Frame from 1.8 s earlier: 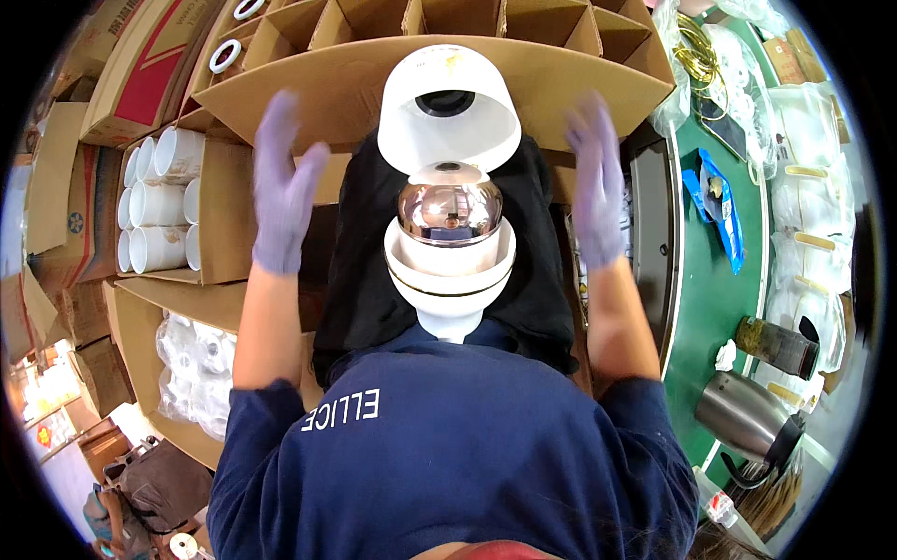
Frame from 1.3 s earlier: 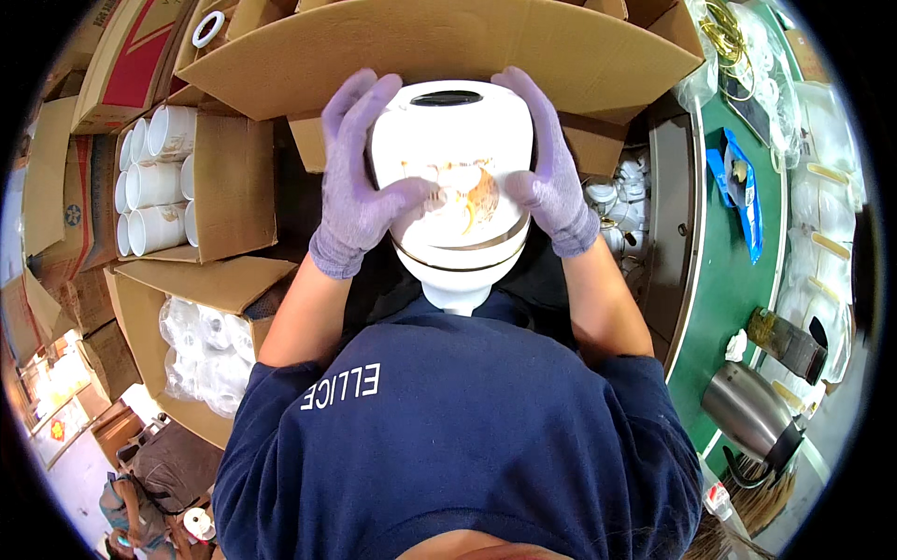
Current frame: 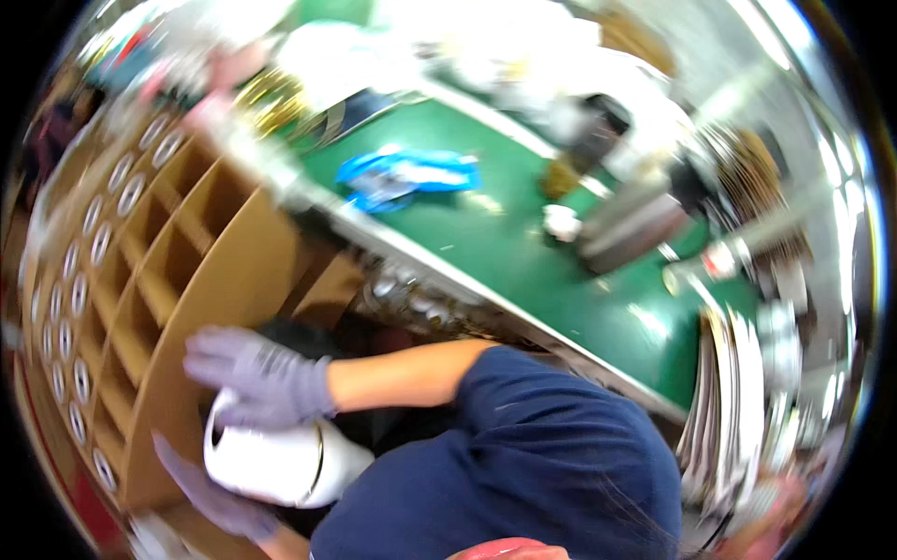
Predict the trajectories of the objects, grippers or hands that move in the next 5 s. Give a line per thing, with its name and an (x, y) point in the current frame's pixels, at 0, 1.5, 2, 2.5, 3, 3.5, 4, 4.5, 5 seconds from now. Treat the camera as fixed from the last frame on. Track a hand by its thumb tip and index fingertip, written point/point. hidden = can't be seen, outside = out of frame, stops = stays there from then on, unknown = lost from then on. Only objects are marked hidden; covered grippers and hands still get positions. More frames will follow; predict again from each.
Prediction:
white jug body with handle: (341, 466) (318, 488) (315, 474) (331, 476) stops
white lower shell with floral print: (264, 455) (334, 472) (236, 438) (254, 442) stops
thin gold ring: (318, 462) hidden hidden (300, 478) stops
clear plastic bag: hidden hidden hidden hidden outside outside (78, 401) (112, 366) (188, 399)
left hand: (186, 449)/(177, 407) (264, 449)/(257, 443) (299, 518)/(278, 501) (219, 516)/(207, 507) outside outside (137, 474)/(77, 452) (170, 400)/(140, 385) (214, 468)/(200, 451)
right hand: (240, 452)/(202, 410) (342, 471)/(330, 453) (205, 402)/(188, 379) (373, 324)/(371, 317) (291, 240)/(283, 225) (189, 336)/(170, 305) (52, 268)/(54, 257) (138, 359)/(151, 340) (250, 370)/(245, 358)

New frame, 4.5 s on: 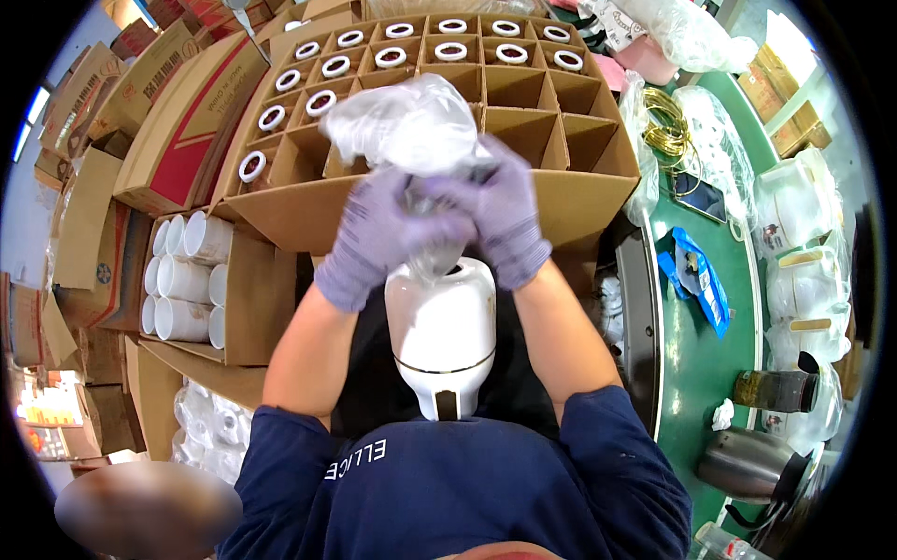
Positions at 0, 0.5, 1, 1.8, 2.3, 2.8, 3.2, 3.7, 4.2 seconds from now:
white jug body with handle: (446, 388) (446, 388) (434, 391) (423, 379) (432, 391) (401, 347) (446, 332) (433, 340) (438, 333)
white lower shell with floral print: (442, 315) (442, 315) (431, 316) (431, 317) (411, 313) hidden hidden hidden hidden
thin gold ring: (444, 371) (444, 371) hidden hidden (427, 357) hidden hidden hidden hidden
clear plastic bag: (413, 140) (417, 226) (423, 282) (410, 293) (410, 324) (378, 339) (433, 343) (424, 339) (438, 346)
left hand: (431, 216)/(408, 177) (366, 284)/(366, 261) (393, 369)/(392, 346) (380, 385)/(376, 379) (396, 411)/(398, 405) (368, 365)/(338, 329) (409, 353)/(387, 317) (421, 368)/(412, 337) (425, 376)/(422, 340)
right hand: (448, 165)/(471, 168) (488, 267)/(488, 256) (460, 362)/(463, 346) (426, 425)/(410, 413) (595, 348)/(602, 339) (585, 332)/(610, 321) (593, 369)/(600, 361) (453, 310)/(440, 251) (454, 315)/(440, 243)

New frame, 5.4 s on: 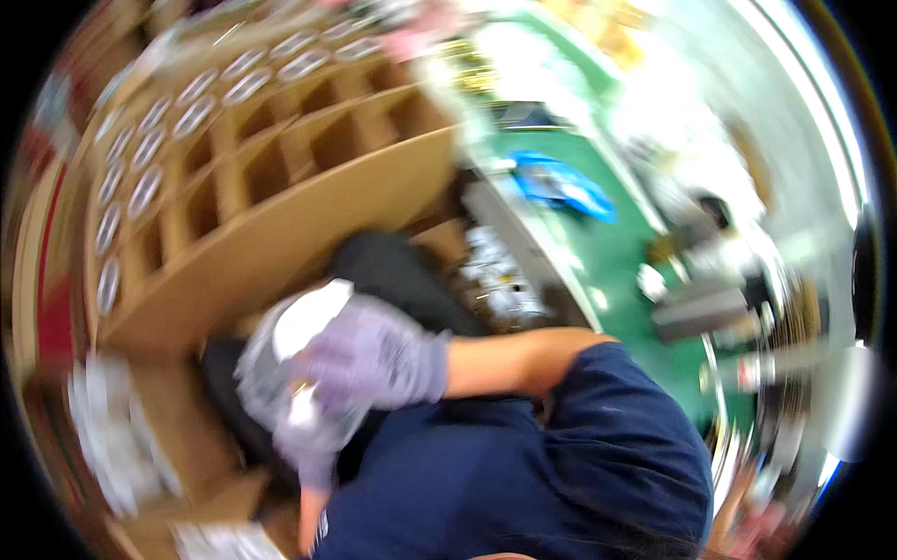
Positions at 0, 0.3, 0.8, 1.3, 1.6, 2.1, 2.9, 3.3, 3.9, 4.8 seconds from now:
white jug body with handle: (301, 361) (377, 331) (637, 51) (605, 98) hidden hidden hidden hidden hidden hidden
clear plastic bag: (287, 371) (384, 365) (613, 62) (587, 102) hidden hidden hidden hidden hidden hidden
white lid with gold lever: (308, 329) (357, 276) (649, 45) hidden hidden hidden hidden hidden hidden hidden
blue snack packet: (561, 186) (561, 186) (561, 186) (561, 186) (561, 186) (501, 194) (451, 373) (450, 450) (507, 469) (636, 379)
left hand: (327, 395)/(302, 370) (371, 449)/(313, 319) (125, 333)/(114, 313) (117, 350)/(110, 335) (279, 265)/(287, 231) (398, 280)/(388, 214) (422, 375)/(411, 323) (397, 498)/(392, 436) (388, 523)/(429, 462) (522, 469)/(543, 440)
right hand: (336, 400)/(307, 364) (400, 343)/(395, 230) (628, 44)/(653, 57) (595, 93)/(618, 76) (561, 214)/(558, 170) (532, 215)/(526, 205) (508, 340)/(438, 291) (525, 381)/(439, 330) (587, 407)/(494, 390) (659, 386)/(622, 348)

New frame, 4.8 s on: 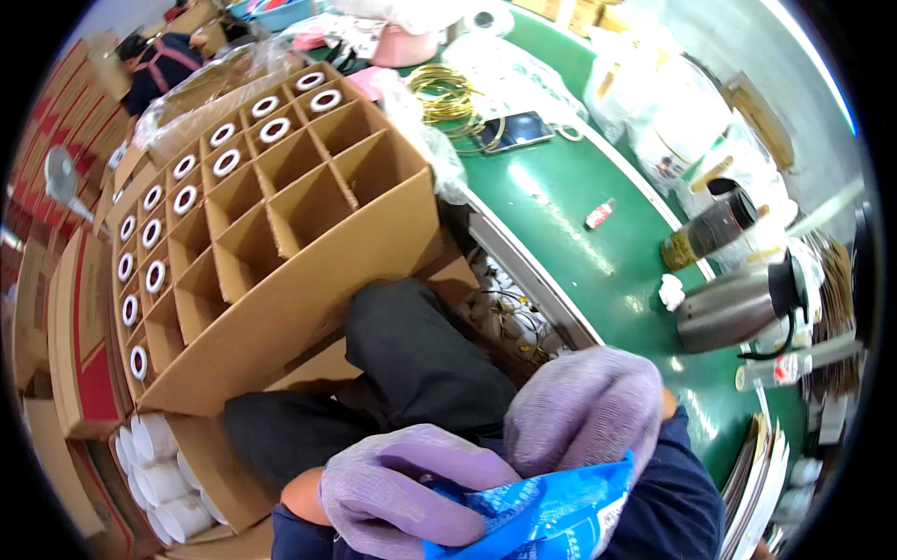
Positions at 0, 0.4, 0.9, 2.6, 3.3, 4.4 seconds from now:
blue snack packet: (540, 518) (490, 514) (462, 513) hidden hidden hidden
left hand: outside/(455, 539) (376, 549)/(436, 542) (338, 541)/(376, 524) (198, 520)/(195, 520) (147, 442)/(124, 440) outside
right hand: (602, 505)/(548, 470) (607, 441)/(514, 448) (514, 472)/(469, 456) unknown

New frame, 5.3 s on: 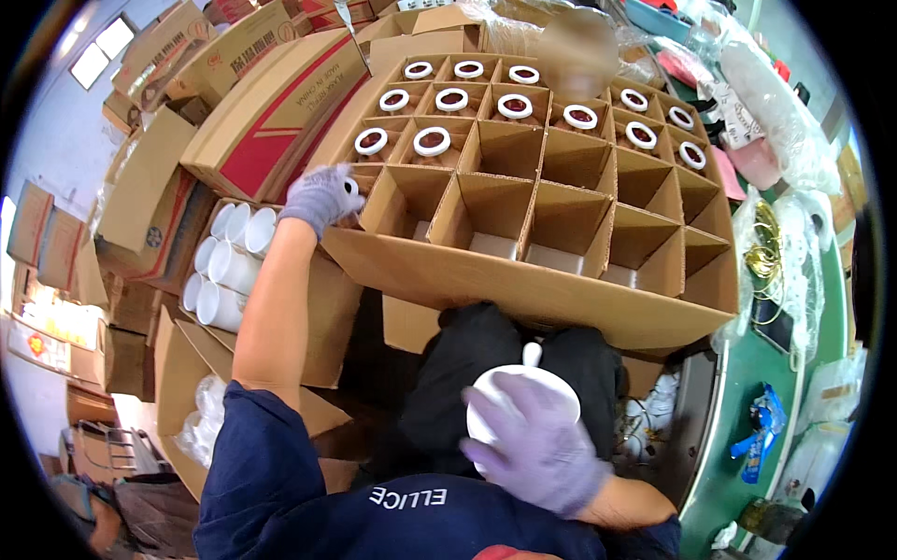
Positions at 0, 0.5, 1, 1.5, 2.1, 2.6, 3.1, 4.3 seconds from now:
white jug body with handle: (521, 399) (502, 426) (502, 426) (518, 470) (609, 474) (594, 481) (536, 437) (500, 466)
shiny glass flask liner: (348, 193) (531, 233) (593, 352) (606, 475) (607, 453) (618, 465) (581, 435) (514, 416)
white lower shell with floral print: hidden hidden hidden hidden hidden hidden (253, 254) (430, 300)
left hand: (359, 196)/(346, 167) (376, 235)/(356, 144) (476, 475)/(446, 358) (475, 518)/(475, 411) (572, 516)/(619, 420) (564, 519)/(610, 426) (503, 461)/(487, 407) (393, 346)/(402, 335)
right hand: (482, 431)/(487, 384) (645, 352)/(617, 236) (662, 323)/(636, 305) (640, 465)/(620, 445) (630, 446)/(631, 418) (632, 451)/(640, 421) (619, 435)/(623, 407) (496, 314)/(539, 205)

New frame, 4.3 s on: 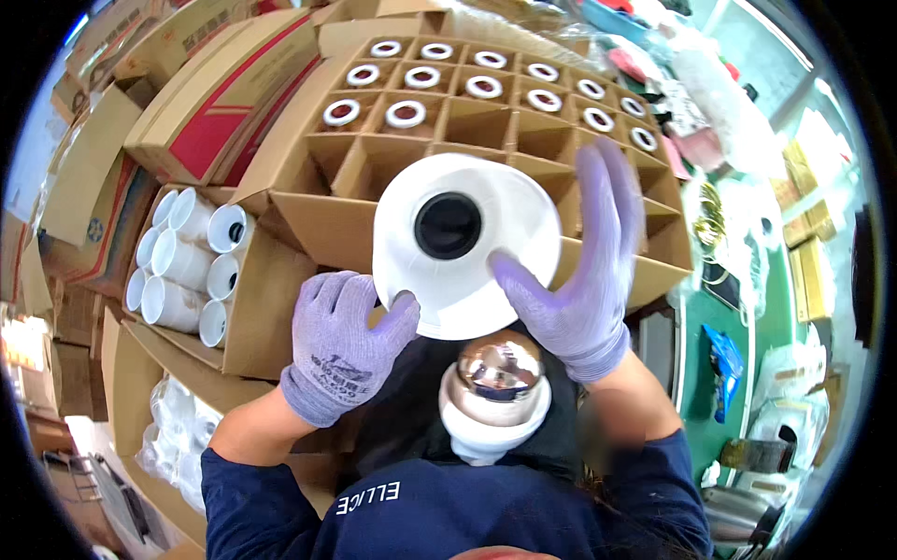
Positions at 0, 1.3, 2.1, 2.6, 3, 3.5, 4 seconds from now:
white lower shell with floral print: (465, 245) (615, 261) (489, 333) (523, 287) stops
thin gold ring: hidden hidden hidden hidden (722, 293) (547, 344) (518, 391)
left hand: (394, 310)/(408, 296) (524, 287)/(550, 280) (451, 292)/(444, 251) (486, 328)/(476, 251) (442, 361)/(467, 307) (495, 374)/(518, 350) (474, 426)/(493, 383)
right hand: (511, 265)/(567, 160) (675, 230)/(620, 200) (540, 301)/(538, 276) (734, 263)/(734, 267) (746, 267)/(746, 270) (599, 355)/(619, 339) (565, 410)/(561, 392)

